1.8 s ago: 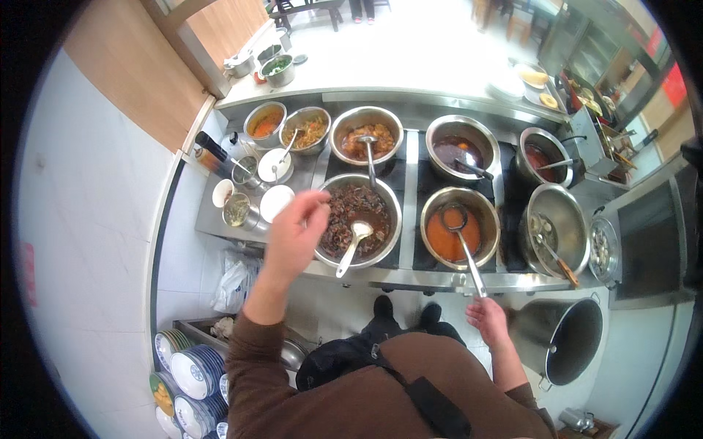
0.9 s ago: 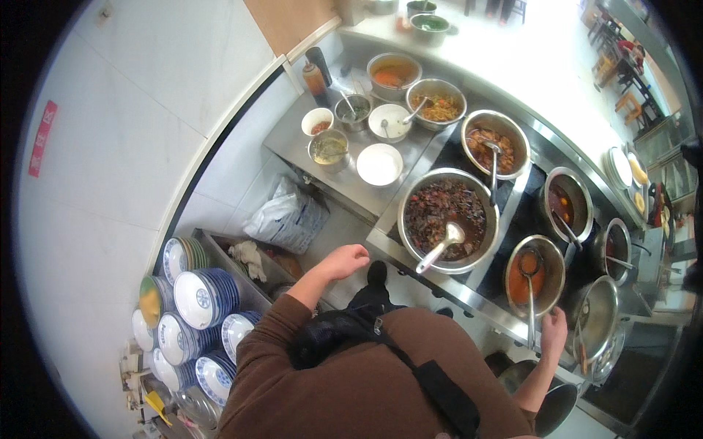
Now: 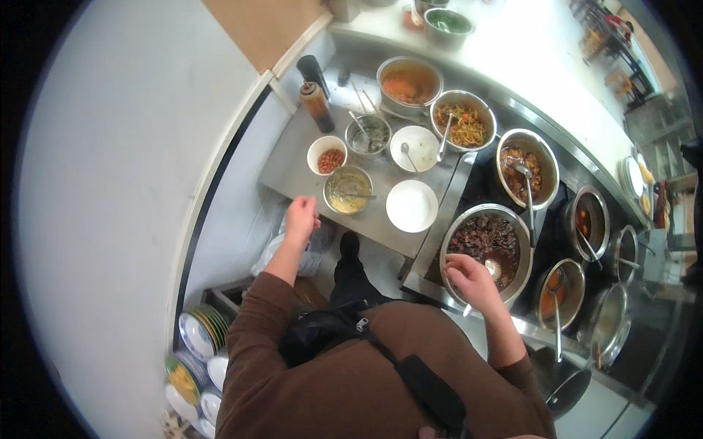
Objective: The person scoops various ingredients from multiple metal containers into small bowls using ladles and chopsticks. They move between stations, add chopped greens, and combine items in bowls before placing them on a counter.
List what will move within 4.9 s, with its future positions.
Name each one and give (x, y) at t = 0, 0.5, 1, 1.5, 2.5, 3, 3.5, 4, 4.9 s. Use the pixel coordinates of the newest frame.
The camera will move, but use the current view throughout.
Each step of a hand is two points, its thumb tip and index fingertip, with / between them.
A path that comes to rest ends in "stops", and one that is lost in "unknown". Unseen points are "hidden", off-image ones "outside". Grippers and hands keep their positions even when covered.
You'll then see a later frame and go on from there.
paper cup of peanuts: (326, 156) (312, 150) (290, 150) stops
squeeze bottle of brown sauce: (316, 105) (316, 105) (316, 105) (294, 90) (295, 96) stops
small steel pot of chopped greens: (368, 136) (368, 136) (368, 136) (368, 136) (354, 150) (408, 138) (385, 231) (336, 197) (335, 204)
small steel pot of minced garlic: (348, 190) (348, 190) (348, 190) (348, 190) (348, 190) (348, 190) (341, 189) (327, 208) (353, 193)
left hand: (314, 197)/(315, 204) (301, 160)/(302, 165) (270, 168)/(271, 172) (260, 233)/(261, 236) (290, 215)/(291, 217) (314, 210)/(316, 213) (326, 196)/(319, 201) (307, 191)/(316, 199) (322, 203)/(325, 198)
right hand: (450, 272)/(448, 259) (384, 182)/(386, 176) (344, 139)/(355, 118) (290, 103)/(304, 84) (374, 144)/(377, 144) (429, 146)/(433, 148) (411, 235)/(414, 224) (354, 199)/(366, 191) (386, 255)/(392, 251)

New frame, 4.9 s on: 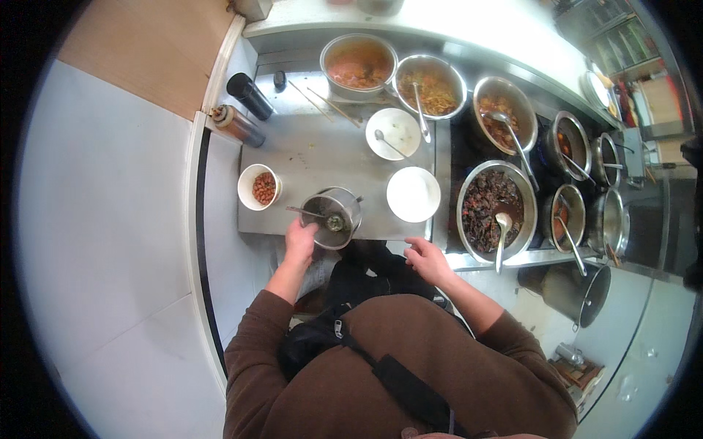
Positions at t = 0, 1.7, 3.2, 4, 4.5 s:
small steel pot of chopped greens: (328, 219) (440, 380) hidden hidden hidden
small steel pot of minced garlic: (348, 205) (443, 373) hidden hidden hidden
left hand: (316, 226)/(316, 219) (441, 390)/(431, 384) (354, 187)/(349, 185) (401, 156)/(397, 151) (349, 84)/(347, 96)
right hand: (406, 251)/(407, 243) (461, 303)/(457, 295) (444, 166)/(443, 160) (456, 148)/(460, 146) (449, 118)/(442, 125)

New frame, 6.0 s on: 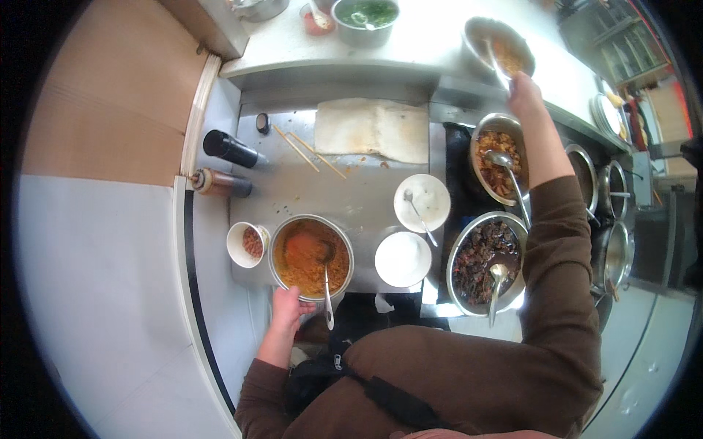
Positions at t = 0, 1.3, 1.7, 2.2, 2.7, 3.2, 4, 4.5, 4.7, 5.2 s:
white cloth: (371, 130) (420, 108) (412, 94) (286, 93) (282, 121) (285, 108) (258, 98) stops
left hand: (297, 289)/(303, 283) (303, 285)/(308, 282) (303, 287)/(307, 283) (307, 288)/(309, 282) (308, 288)/(308, 281) (307, 286)/(306, 279) (306, 279)/(307, 274) (292, 275)/(297, 276) (277, 279)/(280, 278) (407, 301)/(411, 287)
right hand: (514, 74)/(513, 76) (449, 98)/(447, 95) (399, 110)/(407, 98) (309, 101)/(297, 91) (300, 130)/(286, 128) (299, 114)/(289, 106) (252, 100)/(247, 84) (455, 194)/(450, 188) (520, 239)/(512, 233) (529, 316)/(527, 309)

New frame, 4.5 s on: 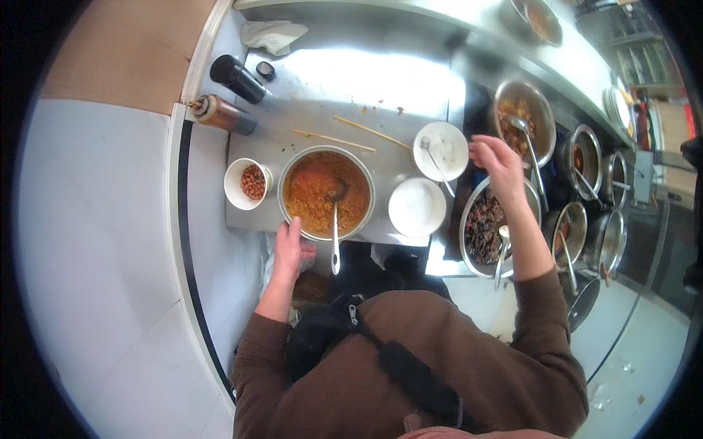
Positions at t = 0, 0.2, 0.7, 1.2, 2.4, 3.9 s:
left hand: (294, 220)/(298, 223) (277, 225)/(279, 225) (426, 250)/(430, 235) (502, 273)/(505, 263) (568, 342)/(564, 337) (527, 369)/(525, 366)
right hand: (480, 144)/(473, 138) (536, 200)/(528, 193) (531, 285)/(528, 278) (462, 329)/(460, 329) (457, 362)/(452, 360) (488, 412)/(488, 410)

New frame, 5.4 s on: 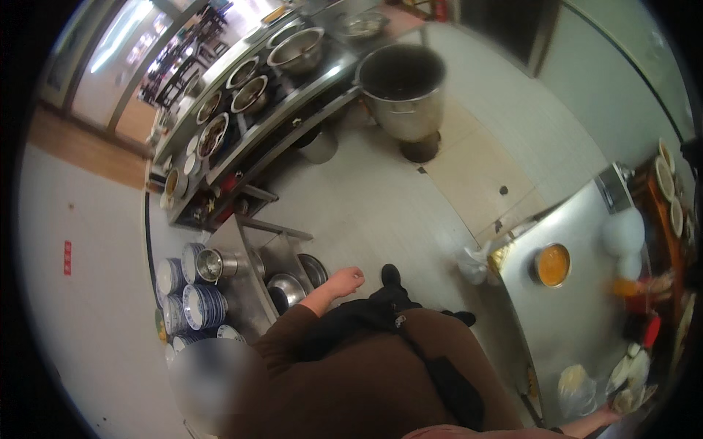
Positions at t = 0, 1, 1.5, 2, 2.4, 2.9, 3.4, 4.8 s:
beige rag: (634, 395) (258, 105) (211, 150) (218, 178) (203, 198) (219, 241) (349, 288) (318, 298)
left hand: (363, 280)/(362, 279) (259, 223)/(265, 224) (232, 223)/(238, 225) (221, 212)/(225, 215) (214, 206)/(220, 211) (249, 242)/(252, 247) (353, 293)/(358, 285) (332, 276)/(340, 284)
right hand: (624, 360)/(629, 360) (274, 97)/(274, 100) (216, 143)/(216, 150) (220, 178)/(224, 182) (205, 198)/(207, 207) (230, 218)/(233, 242) (227, 210)/(232, 215) (306, 292)/(323, 304)

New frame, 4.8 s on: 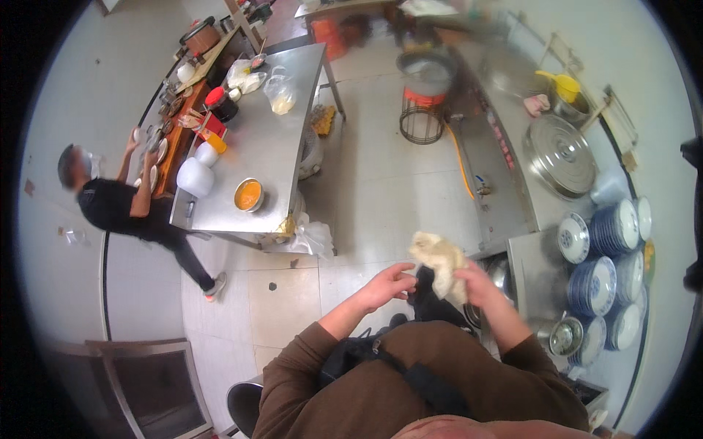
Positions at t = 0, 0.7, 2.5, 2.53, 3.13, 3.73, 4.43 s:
beige rag: (440, 263) (399, 129) (354, 9) (355, 5) outside outside hidden
pink and beige rag: hidden hidden (314, 8) (314, 8) (314, 8) outside (334, 13)
left hand: (412, 278)/(414, 270) (321, 150)/(325, 155) (297, 65)/(296, 71) (297, 66)/(296, 72) (336, 36)/(335, 42) (354, 30)/(356, 34) (333, 11)/(329, 17)
right hand: (453, 275)/(446, 258) (406, 133)/(408, 132) (355, 4)/(355, 7) (356, 0)/(356, 3) (325, 11)/(323, 9) outside (329, 12)/(333, 15)

